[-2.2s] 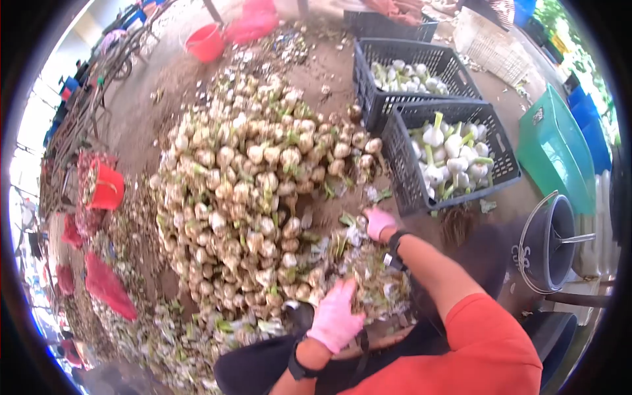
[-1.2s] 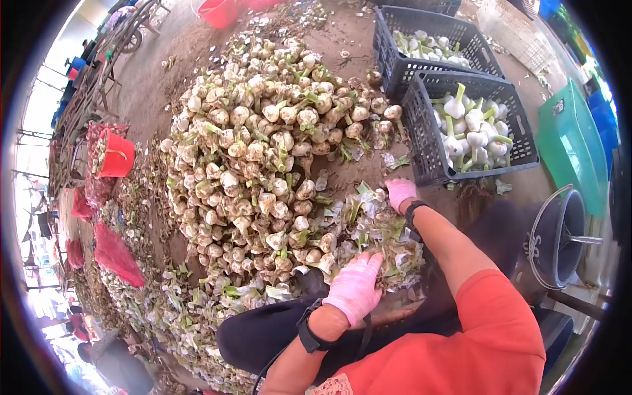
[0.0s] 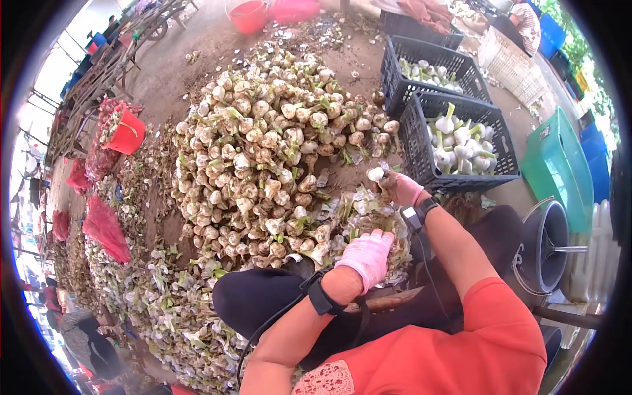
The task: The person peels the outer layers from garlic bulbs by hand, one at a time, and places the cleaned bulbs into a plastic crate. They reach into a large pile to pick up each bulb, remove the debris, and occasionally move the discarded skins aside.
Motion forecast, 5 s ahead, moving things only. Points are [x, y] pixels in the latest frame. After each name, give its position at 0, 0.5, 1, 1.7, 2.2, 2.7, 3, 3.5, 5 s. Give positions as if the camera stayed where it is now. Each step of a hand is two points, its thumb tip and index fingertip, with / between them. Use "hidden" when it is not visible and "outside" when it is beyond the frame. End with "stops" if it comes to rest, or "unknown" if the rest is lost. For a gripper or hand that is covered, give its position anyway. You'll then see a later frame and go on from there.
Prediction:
small white garlic bulb: [375, 175] [436, 96] [456, 73] [428, 66] [429, 66] hidden hidden hidden hidden
left hand: [382, 262]/[386, 237] [391, 255]/[393, 227] [394, 217]/[395, 195] [367, 192]/[361, 177] [366, 190]/[359, 175] [369, 199]/[355, 189] [374, 196]/[362, 185] [365, 223]/[358, 199] [361, 236]/[350, 205]
right hand: [380, 184]/[373, 177] [447, 99]/[438, 91] [455, 71]/[452, 69] [436, 71]/[428, 67] [433, 69]/[429, 67] [404, 56]/[400, 62] [373, 78]/[368, 77] [373, 111]/[366, 109] [348, 174]/[345, 171]

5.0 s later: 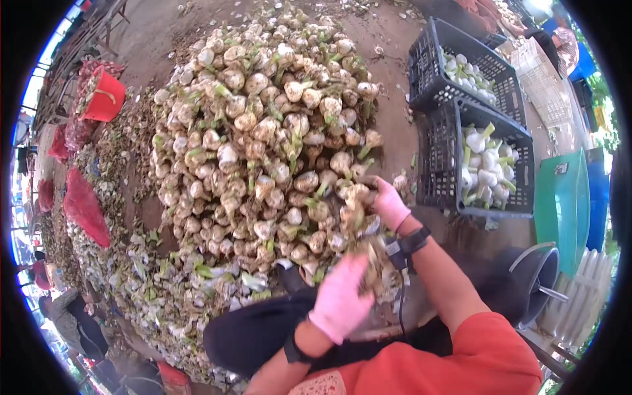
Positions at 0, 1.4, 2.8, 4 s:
garlic bulb with long green stem: [355, 197] [372, 217] [361, 223] [375, 239]
left hand: [370, 292]/[364, 253] [394, 285]/[392, 258] [399, 305]/[394, 269] [396, 308]/[401, 273]
right hand: [362, 193]/[357, 185] [423, 271]/[414, 250] [414, 280]/[410, 268] [427, 288]/[424, 281]

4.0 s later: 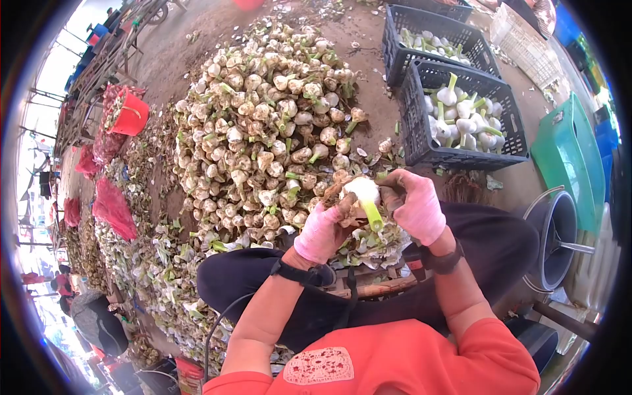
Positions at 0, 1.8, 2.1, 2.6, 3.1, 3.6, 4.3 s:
garlic bulb with long green stem: [362, 192] [468, 129] [468, 129] [468, 129] hidden hidden hidden
garlic bulb with short green stem: [385, 146] [385, 146] [381, 142] [346, 169] [328, 179] [319, 181] [325, 181]
left hand: [349, 201]/[359, 182] [357, 200]/[353, 181] [362, 210]/[354, 194] [339, 204]/[332, 173] [341, 192]/[327, 162] [334, 183]/[325, 160] [348, 189]/[337, 164]
right hand: [386, 191]/[382, 185] [430, 142]/[427, 134] [387, 155]/[388, 139] [354, 178]/[346, 171] [363, 158]/[350, 155] [344, 166]/[336, 163] [363, 174]/[354, 163]

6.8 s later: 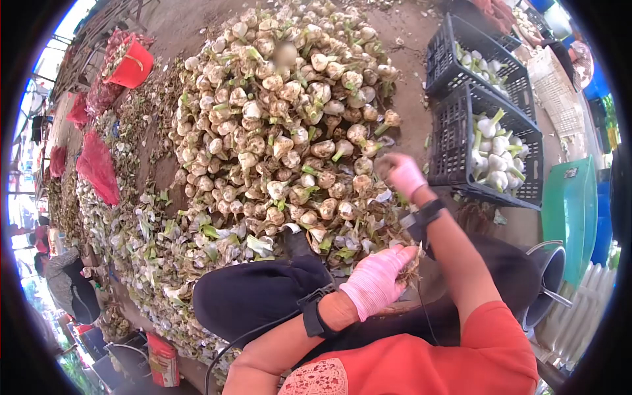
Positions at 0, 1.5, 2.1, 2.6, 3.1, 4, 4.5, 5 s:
large garlic bulb with thick stem: [382, 166] [386, 214] [393, 215] [396, 220] [415, 232] [399, 241] [408, 238] [482, 168]
left hand: [399, 280]/[410, 247] [395, 227]/[381, 193] [378, 202]/[399, 198] [413, 252]/[406, 207] [415, 258]/[414, 210] [403, 247]/[406, 219] [413, 250]/[402, 198] [382, 234]/[384, 221]
right hand: [385, 174]/[379, 162] [405, 207]/[397, 185] [427, 207]/[421, 192] [427, 203]/[422, 185] [438, 221]/[434, 198] [425, 241]/[424, 230] [418, 221]/[417, 204] [491, 187]/[473, 168]

